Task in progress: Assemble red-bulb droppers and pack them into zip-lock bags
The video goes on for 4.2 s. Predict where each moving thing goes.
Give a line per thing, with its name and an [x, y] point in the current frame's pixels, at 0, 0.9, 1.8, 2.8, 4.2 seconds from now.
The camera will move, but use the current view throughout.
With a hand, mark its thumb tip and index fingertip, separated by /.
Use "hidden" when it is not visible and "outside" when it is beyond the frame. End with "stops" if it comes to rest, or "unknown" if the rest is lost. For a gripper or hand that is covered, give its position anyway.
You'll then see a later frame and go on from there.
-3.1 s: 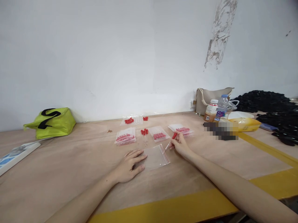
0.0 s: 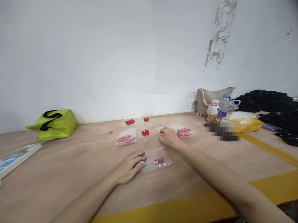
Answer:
red-bulb dropper: [148, 137] hidden [156, 156] hidden hidden
red-bulb dropper: [146, 137] [146, 137] [146, 137] [150, 134] [161, 155]

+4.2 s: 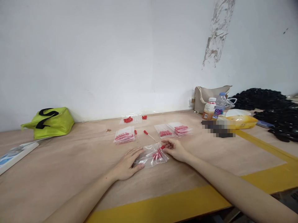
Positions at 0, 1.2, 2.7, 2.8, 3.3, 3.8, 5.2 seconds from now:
red-bulb dropper: [149, 136] hidden [160, 148] [159, 149] [155, 152] hidden hidden
red-bulb dropper: [136, 136] [136, 136] [136, 136] [136, 136] [136, 136] [136, 136] [144, 126]
left hand: [143, 165]/[146, 151] [143, 165]/[147, 154] [143, 164]/[146, 149] [144, 164]/[146, 149] [143, 164]/[145, 149] [143, 164]/[146, 152] [143, 166]/[150, 158]

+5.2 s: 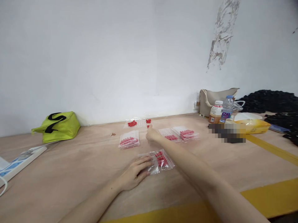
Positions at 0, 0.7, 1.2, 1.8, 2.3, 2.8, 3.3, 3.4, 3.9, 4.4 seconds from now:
clear zip-lock bag: [159, 162] [159, 161] [159, 160] [158, 160] [159, 162] [156, 152] [153, 147] stops
red-bulb dropper: [149, 131] [174, 144] [173, 148] [162, 154] hidden hidden hidden hidden hidden hidden
right hand: [145, 132]/[146, 126] [172, 143]/[177, 136] [173, 146]/[176, 142] [165, 156]/[164, 153] [170, 153]/[167, 145] [164, 157]/[167, 156] [162, 152]/[160, 152] [164, 154]/[159, 152] [163, 150]/[163, 151] [163, 150]/[167, 153]

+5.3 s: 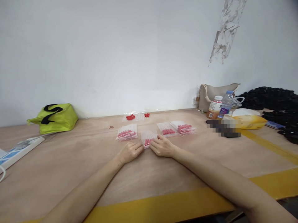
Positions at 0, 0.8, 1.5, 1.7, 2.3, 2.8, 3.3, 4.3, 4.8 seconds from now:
clear zip-lock bag: [149, 139] [149, 137] [146, 131] [146, 131] [146, 131] [146, 131] [146, 131] [144, 128] [144, 129]
zip-lock bag of red droppers: [167, 129] [166, 129] [162, 134] [162, 134] [161, 135] [163, 134] [163, 135] [157, 127] [159, 128]
left hand: [143, 147]/[143, 149] [152, 150]/[155, 141] [160, 144]/[159, 145] [160, 142]/[158, 144] [159, 143]/[157, 145] [158, 142]/[158, 145] [156, 141]/[157, 143] [155, 139]/[152, 132] [150, 146]/[149, 137]
right hand: [152, 146]/[153, 147] [170, 139]/[169, 134] [166, 143]/[166, 143] [166, 143]/[167, 143] [163, 142]/[165, 144] [167, 141]/[168, 142] [176, 137]/[177, 140] [158, 134]/[156, 130] [184, 128]/[183, 129]

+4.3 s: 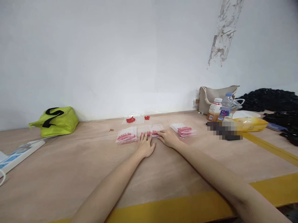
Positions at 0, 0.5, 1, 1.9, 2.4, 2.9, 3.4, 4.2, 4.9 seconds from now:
zip-lock bag of red droppers: [183, 128] [180, 129] [159, 131] [154, 140] [153, 140] [153, 140] [152, 139] [154, 140] [164, 128]
left hand: [156, 143]/[152, 135] [150, 150]/[149, 140] [149, 149]/[149, 141] [147, 149]/[149, 148] [146, 148]/[150, 148] [147, 149]/[149, 149] [145, 148]/[150, 148] [146, 148]/[150, 148] [144, 145]/[145, 142]
right hand: [158, 137]/[156, 133] [185, 131]/[183, 132] [159, 138]/[159, 139] [162, 146]/[162, 147] [158, 146]/[158, 147] [156, 148]/[156, 147] [150, 147]/[152, 148] [161, 148]/[163, 144] [168, 130]/[165, 127]

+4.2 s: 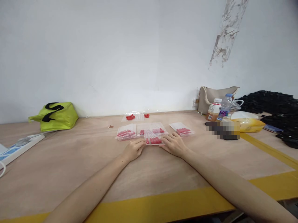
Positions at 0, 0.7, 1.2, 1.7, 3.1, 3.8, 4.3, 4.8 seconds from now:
zip-lock bag of red droppers: [153, 137] [163, 126] stops
zip-lock bag of red droppers: [181, 129] [181, 129] [181, 130] hidden [149, 138] stops
left hand: [145, 144]/[149, 145] [142, 142]/[144, 139] [143, 142]/[144, 141] [142, 143]/[144, 140] [144, 144]/[145, 146] [144, 144]/[145, 145] [146, 145]/[147, 145] [146, 144]/[148, 145]
right hand: [160, 145]/[161, 141] [167, 128]/[165, 125] [180, 136]/[181, 128] unknown

